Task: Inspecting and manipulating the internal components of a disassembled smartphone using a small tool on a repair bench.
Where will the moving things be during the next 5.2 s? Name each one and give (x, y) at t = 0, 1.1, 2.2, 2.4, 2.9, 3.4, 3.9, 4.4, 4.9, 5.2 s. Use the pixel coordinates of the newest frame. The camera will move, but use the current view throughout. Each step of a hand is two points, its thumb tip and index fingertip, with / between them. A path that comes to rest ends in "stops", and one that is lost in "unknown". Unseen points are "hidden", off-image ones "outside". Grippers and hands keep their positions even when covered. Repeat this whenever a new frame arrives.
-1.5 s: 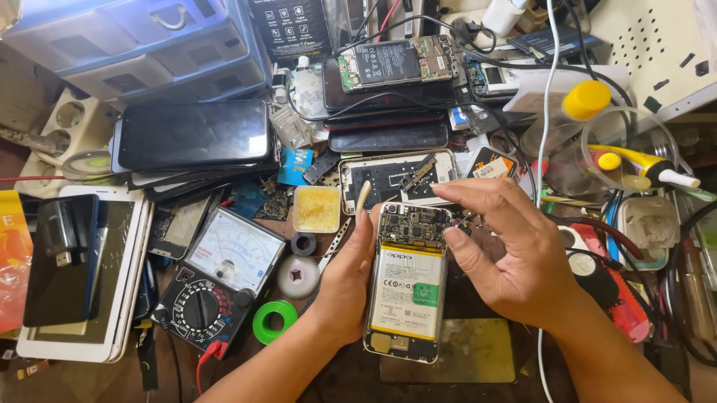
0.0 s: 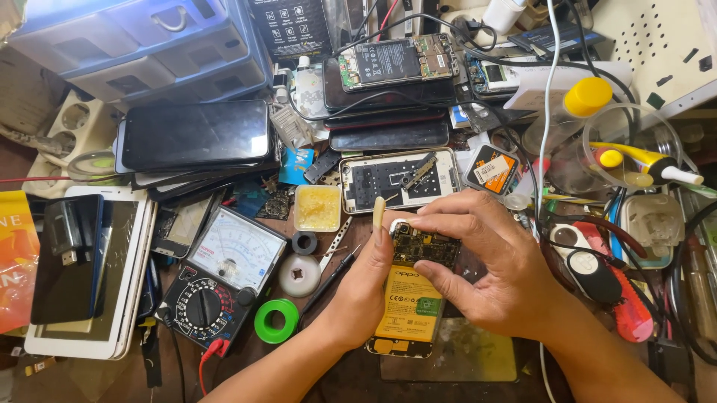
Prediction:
opened Oppo smartphone with exposed battery: (412, 288) (406, 282) (413, 304) (413, 311) (413, 315) (412, 313) (411, 309) (412, 309) (410, 305) (425, 278)
left hand: (383, 229)/(430, 216) (365, 215)/(442, 236) (359, 238)/(447, 226) (372, 243)/(452, 241) (385, 253)/(453, 269) (384, 247)/(453, 291) (383, 245)/(453, 280) (383, 248)/(454, 269) (372, 247)/(454, 256) (420, 247)/(440, 235)
right hand: (421, 263)/(416, 221) (454, 233)/(446, 202) (427, 261)/(408, 222) (424, 253)/(402, 231) (427, 259)/(412, 245) (425, 261)/(408, 244) (422, 256)/(407, 244) (421, 259)/(405, 245) (419, 257)/(401, 251) (440, 229)/(430, 216)

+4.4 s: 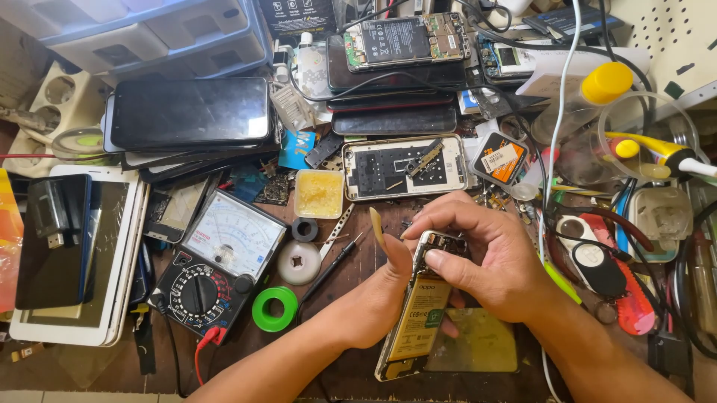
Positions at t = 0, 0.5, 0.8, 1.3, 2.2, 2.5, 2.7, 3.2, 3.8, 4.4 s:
opened Oppo smartphone with exposed battery: (419, 305) (416, 300) (432, 273) (442, 270) (441, 270) (449, 266) (451, 266) (446, 268) (445, 265) (440, 272)
left hand: (391, 241)/(460, 263) (380, 240)/(461, 250) (429, 241)/(449, 228) (447, 264)/(451, 245) (444, 258)/(446, 246) (447, 262)/(444, 244) (447, 262)/(444, 243) (448, 263)/(447, 247) (441, 256)/(440, 242) (432, 260)/(456, 233)
right hand: (430, 253)/(413, 239) (427, 252)/(409, 245) (450, 222)/(440, 208) (457, 217)/(444, 205) (453, 217)/(434, 196) (450, 215)/(449, 201) (447, 214)/(457, 214) (448, 212)/(456, 219) (452, 209)/(445, 212) (457, 230)/(445, 226)

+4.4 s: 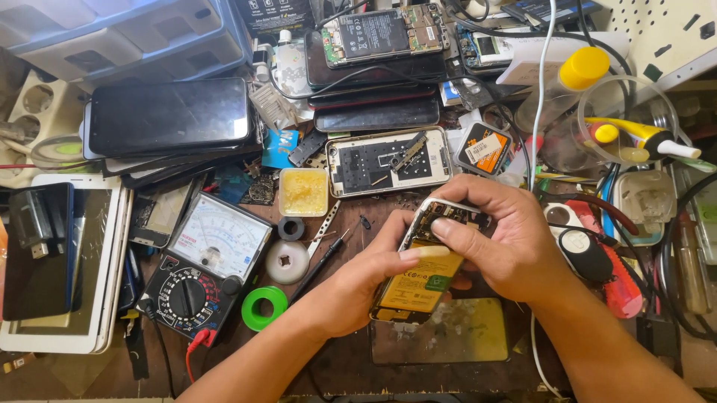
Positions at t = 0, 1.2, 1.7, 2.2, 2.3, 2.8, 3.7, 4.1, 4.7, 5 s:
opened Oppo smartphone with exposed battery: (426, 264) (422, 265) (420, 266) (421, 274) (421, 274) (424, 268) (419, 267) (412, 253) (416, 251) (413, 242)
left hand: (417, 253)/(442, 225) (410, 245)/(429, 208) (398, 227)/(426, 221) (399, 217)/(427, 221) (400, 216)/(426, 222) (407, 232)/(429, 228) (399, 221)/(425, 220) (378, 210)/(408, 203) (345, 210)/(421, 198) (335, 209)/(414, 183)
right hand: (441, 222)/(430, 218) (427, 214)/(421, 207) (424, 213)/(408, 185) (474, 166)/(413, 191) (476, 164)/(417, 190) (439, 197)/(430, 211) (440, 196)/(422, 195) (447, 193)/(418, 176) (443, 202)/(414, 177) (442, 200)/(422, 163)

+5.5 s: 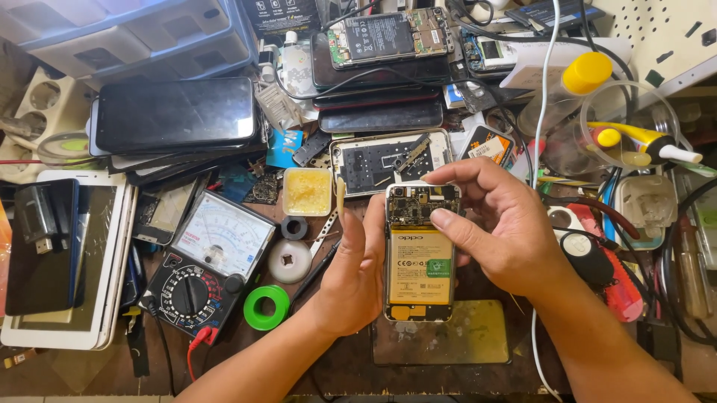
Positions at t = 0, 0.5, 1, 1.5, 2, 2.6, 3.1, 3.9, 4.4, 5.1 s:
opened Oppo smartphone with exposed battery: (421, 253) (416, 259) (413, 223) (414, 294) (406, 285) (403, 287) (403, 285) (402, 284) (400, 281) (404, 275)
narrow metal shield bracket: (413, 154) (413, 154) (413, 154) (413, 154) (413, 154) (413, 154) (408, 158) (421, 154) (432, 151) (465, 264)
left hand: (347, 212)/(424, 191) (435, 270)/(404, 200) (427, 272)/(409, 176) (436, 339)/(432, 262) (425, 328)/(425, 258) (424, 326)/(421, 258) (423, 323)/(420, 258) (423, 322)/(418, 255) (423, 318)/(418, 254) (434, 328)/(428, 267)
right hand: (435, 215)/(429, 185) (444, 210)/(423, 180) (521, 192)/(508, 154) (499, 222)/(504, 185) (519, 206)/(528, 179) (451, 180)/(440, 165) (438, 148)/(406, 136) (432, 139)/(404, 131) (453, 152)/(443, 130) (487, 275)/(482, 272)

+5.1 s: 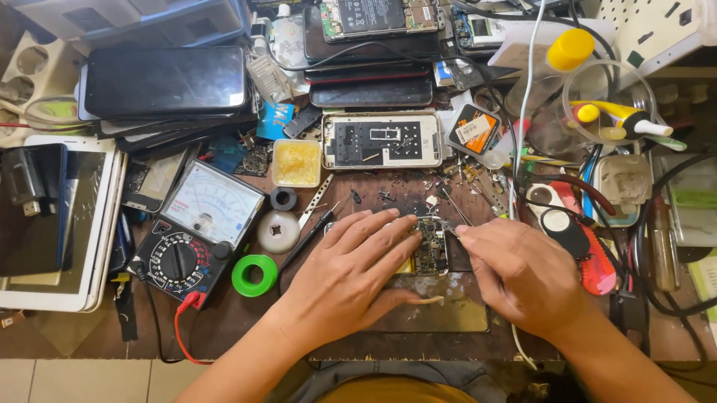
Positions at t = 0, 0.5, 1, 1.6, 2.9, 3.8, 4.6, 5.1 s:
narrow metal shield bracket: (451, 229) (453, 226) (455, 212) stops
left hand: (421, 296)/(418, 238) (416, 281)/(428, 241) (418, 279)/(429, 242) stops
right hand: (474, 247)/(468, 241) (471, 242)/(471, 234) (464, 249)/(455, 233) (460, 285)/(449, 271) (456, 290)/(447, 282) (456, 286)/(446, 276) (447, 293)/(446, 281) (449, 295)/(445, 279)

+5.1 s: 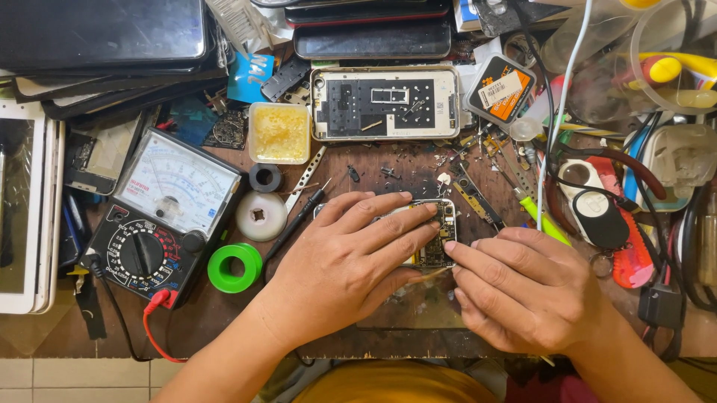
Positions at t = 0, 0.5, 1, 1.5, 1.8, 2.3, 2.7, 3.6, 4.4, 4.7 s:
narrow metal shield bracket: (475, 201) (475, 201) (475, 201) (475, 201) (475, 201) (475, 201) (475, 201) (479, 226) (463, 227) (452, 224)
left hand: (423, 268)/(437, 228) (423, 269)/(436, 229) (423, 269)/(436, 229) (424, 270)/(437, 230) (424, 271)/(439, 230) (423, 272)/(439, 239) stops
right hand: (461, 292)/(456, 272) (460, 293)/(455, 272) (454, 290)/(452, 270) (452, 293)/(452, 277) (459, 292)/(457, 274) (496, 214)/(508, 209) (486, 213)/(502, 201) (502, 236)/(500, 211) (476, 255)/(468, 235) (461, 263)/(453, 240)

